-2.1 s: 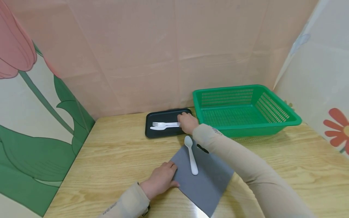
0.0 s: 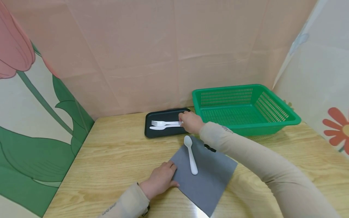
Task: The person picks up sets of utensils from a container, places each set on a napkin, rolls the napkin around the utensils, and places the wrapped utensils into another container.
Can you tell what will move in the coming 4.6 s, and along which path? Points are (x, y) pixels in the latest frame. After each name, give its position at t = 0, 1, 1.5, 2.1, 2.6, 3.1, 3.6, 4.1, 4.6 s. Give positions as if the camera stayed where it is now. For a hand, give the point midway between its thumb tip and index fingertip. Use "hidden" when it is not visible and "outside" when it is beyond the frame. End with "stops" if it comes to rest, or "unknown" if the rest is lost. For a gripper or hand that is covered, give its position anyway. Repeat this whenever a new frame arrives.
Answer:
white plastic fork: (170, 123) (172, 125) (173, 126) (173, 128) (174, 129) (175, 130) (176, 131) (178, 133) (179, 134)
right hand: (187, 125) (190, 127) (190, 129) (191, 130) (192, 132) (193, 133) (194, 136) (196, 138) (197, 140)

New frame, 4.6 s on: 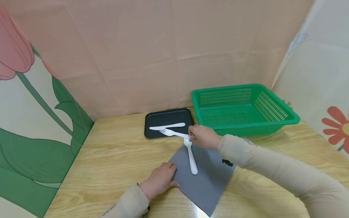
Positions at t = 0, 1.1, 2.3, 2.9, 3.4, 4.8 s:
white plastic fork: (179, 134) (183, 138) (188, 144) (191, 145) (193, 146) (196, 150)
right hand: (197, 140) (200, 144) (203, 149) (205, 152) (206, 155) (207, 163)

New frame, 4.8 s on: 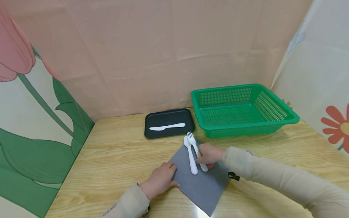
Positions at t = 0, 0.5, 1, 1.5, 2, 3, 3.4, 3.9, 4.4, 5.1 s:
right hand: (207, 162) (207, 163) (207, 163) (206, 163) (205, 161) (204, 158) (204, 158) (204, 158) (204, 158) (201, 153)

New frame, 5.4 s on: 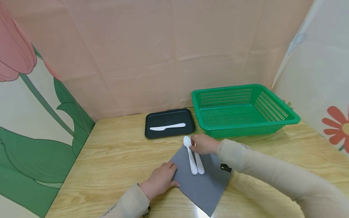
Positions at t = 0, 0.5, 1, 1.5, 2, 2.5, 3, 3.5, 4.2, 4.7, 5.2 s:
right hand: (198, 148) (192, 140) (186, 132) (185, 127) (183, 126) (184, 124) (185, 126) (186, 126) (186, 125) (186, 122) (186, 121)

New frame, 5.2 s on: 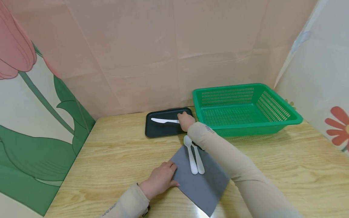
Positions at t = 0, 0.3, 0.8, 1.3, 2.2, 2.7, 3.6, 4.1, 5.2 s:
right hand: (187, 120) (186, 120) (186, 120) (185, 120) (186, 120) (187, 121) (189, 121) (190, 121) (193, 125)

